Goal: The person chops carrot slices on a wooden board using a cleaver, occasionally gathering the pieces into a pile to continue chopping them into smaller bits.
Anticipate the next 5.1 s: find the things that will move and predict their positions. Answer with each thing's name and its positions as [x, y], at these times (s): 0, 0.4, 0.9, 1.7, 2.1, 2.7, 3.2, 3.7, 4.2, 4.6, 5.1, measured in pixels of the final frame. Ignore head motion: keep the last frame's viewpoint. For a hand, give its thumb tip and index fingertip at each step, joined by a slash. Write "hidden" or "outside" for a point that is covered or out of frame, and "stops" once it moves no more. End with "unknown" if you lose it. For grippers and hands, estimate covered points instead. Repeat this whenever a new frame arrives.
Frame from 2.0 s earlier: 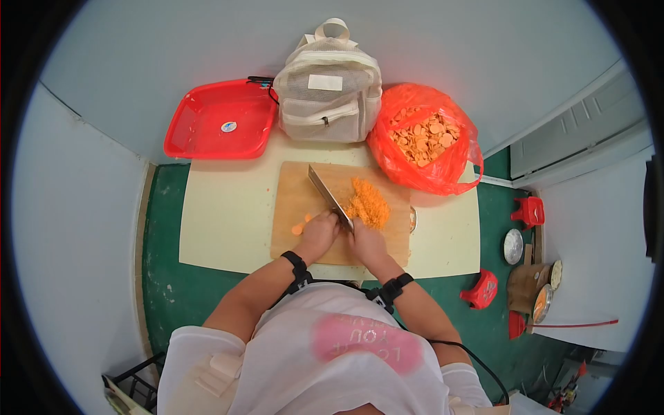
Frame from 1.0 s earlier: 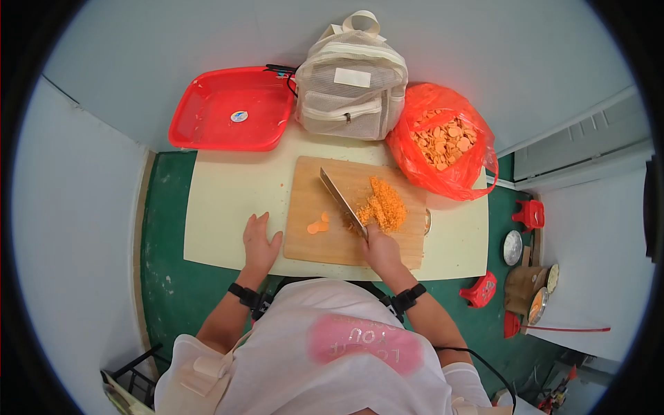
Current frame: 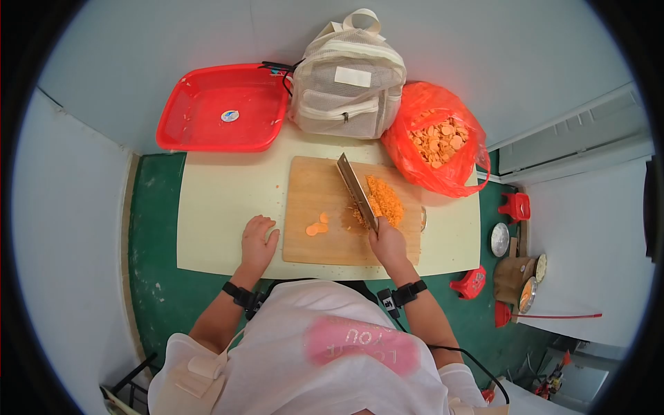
steel cleaver: [358, 192] [343, 204] [365, 191] [371, 191] [374, 191] [367, 192] [364, 192] [360, 193] [371, 191] [377, 190] [369, 192]
left hand: [274, 232]/[272, 224] [276, 230]/[273, 224] [279, 228]/[276, 222] [329, 230]/[329, 221] [363, 208]/[365, 195] [359, 216]/[358, 212] [357, 220]/[356, 216] stops
right hand: [372, 230]/[378, 226] [362, 243]/[368, 236] [379, 230]/[385, 226] unknown

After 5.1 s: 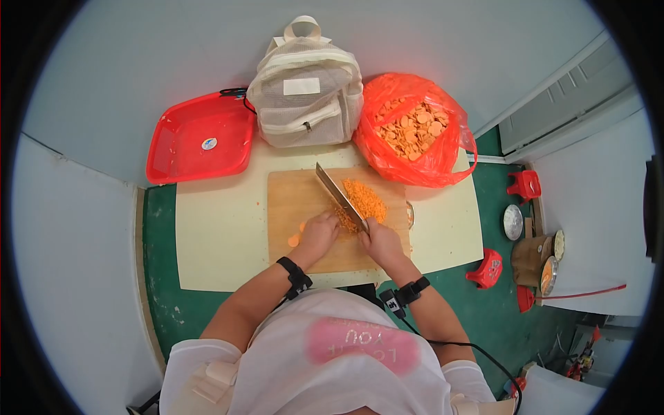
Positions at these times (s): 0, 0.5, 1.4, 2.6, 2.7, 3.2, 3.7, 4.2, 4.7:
steel cleaver: [341, 197] [337, 201] [372, 183] [380, 186] [383, 182] [349, 197] [343, 199] [341, 197] [335, 203]
left hand: [337, 229]/[336, 224] [338, 230]/[336, 225] [364, 239]/[363, 217] [371, 229]/[367, 223] [375, 228]/[371, 223] [344, 222]/[338, 220] [342, 222]/[338, 220] [342, 220]/[340, 219] [329, 220]/[326, 219]
right hand: [362, 233]/[368, 227] [362, 234]/[367, 229] [387, 228]/[391, 220] [393, 228]/[396, 222] [397, 226]/[401, 220] [369, 234]/[373, 230] [364, 234]/[368, 231] [360, 235]/[365, 232] [358, 239]/[362, 234]

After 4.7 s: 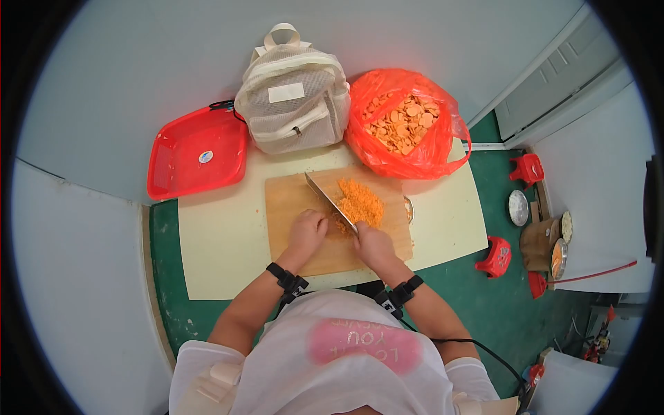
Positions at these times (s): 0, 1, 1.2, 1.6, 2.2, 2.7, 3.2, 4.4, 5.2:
steel cleaver: [331, 203] [326, 213] [338, 203] [348, 196] [339, 207] [348, 206] [359, 197] [336, 212] [347, 203]
round carrot slice: [303, 231] [303, 231] [303, 231] [303, 231] [303, 231] [303, 231] [303, 231] [303, 232] [326, 220]
left hand: [326, 221]/[323, 221] [294, 227]/[293, 227] [292, 229]/[291, 229] [295, 237]/[292, 236] [303, 243]/[300, 242] [318, 242]/[315, 239] [349, 231]/[342, 231] [303, 238]/[299, 232] [325, 226]/[321, 224]
right hand: [356, 237]/[360, 233] [355, 243]/[360, 239] [360, 238]/[365, 234] [371, 229]/[375, 224] [372, 236]/[374, 232] [376, 236]/[378, 229] [388, 232]/[392, 225] [368, 241]/[372, 236] [373, 234]/[376, 230]

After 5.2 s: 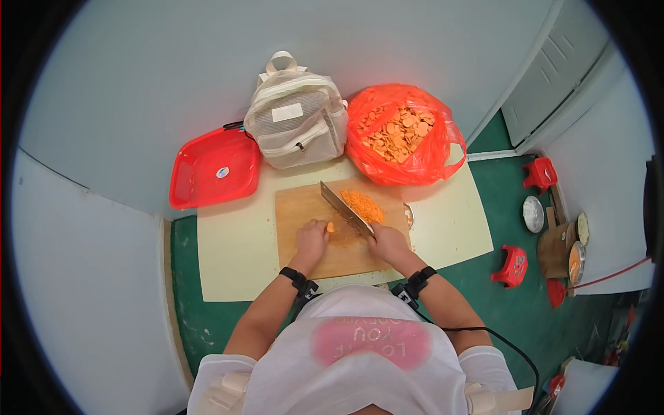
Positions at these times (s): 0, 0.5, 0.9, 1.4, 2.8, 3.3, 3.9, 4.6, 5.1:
steel cleaver: [347, 210] [343, 211] [337, 214] [334, 215] [334, 220] [329, 221] [334, 219] [330, 215] [331, 212]
round carrot slice: [330, 227] [345, 228] hidden hidden hidden hidden hidden hidden hidden
left hand: [328, 232]/[324, 230] [344, 233]/[342, 229] stops
right hand: [371, 238]/[375, 234] [368, 239]/[373, 236] [365, 242]/[366, 239] [359, 240]/[361, 238] [367, 246]/[368, 243] [362, 246]/[364, 242] [362, 243]/[365, 240] [357, 241]/[361, 238] [358, 241]/[361, 237]

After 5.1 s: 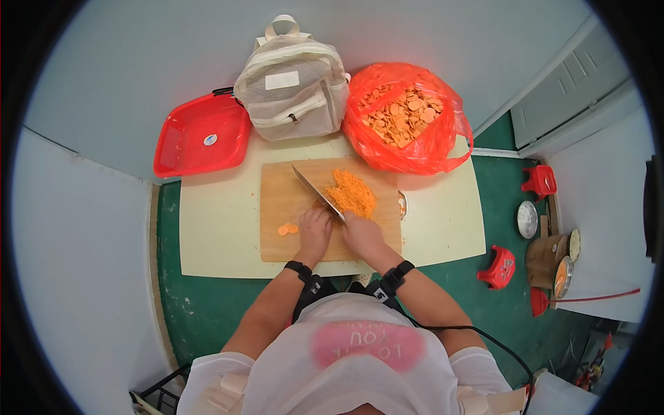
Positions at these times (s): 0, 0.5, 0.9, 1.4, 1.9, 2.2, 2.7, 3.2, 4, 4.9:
steel cleaver: [319, 193] [322, 193] [317, 190] [345, 177] [340, 183] [331, 192] [323, 190] [320, 191] [316, 192] [318, 196]
right hand: [345, 227]/[348, 223] [347, 227]/[350, 223] [343, 223]/[348, 219] [366, 217]/[370, 208] [363, 220]/[367, 213] [356, 225]/[360, 217] [349, 222]/[353, 217] [346, 222]/[350, 217] stops

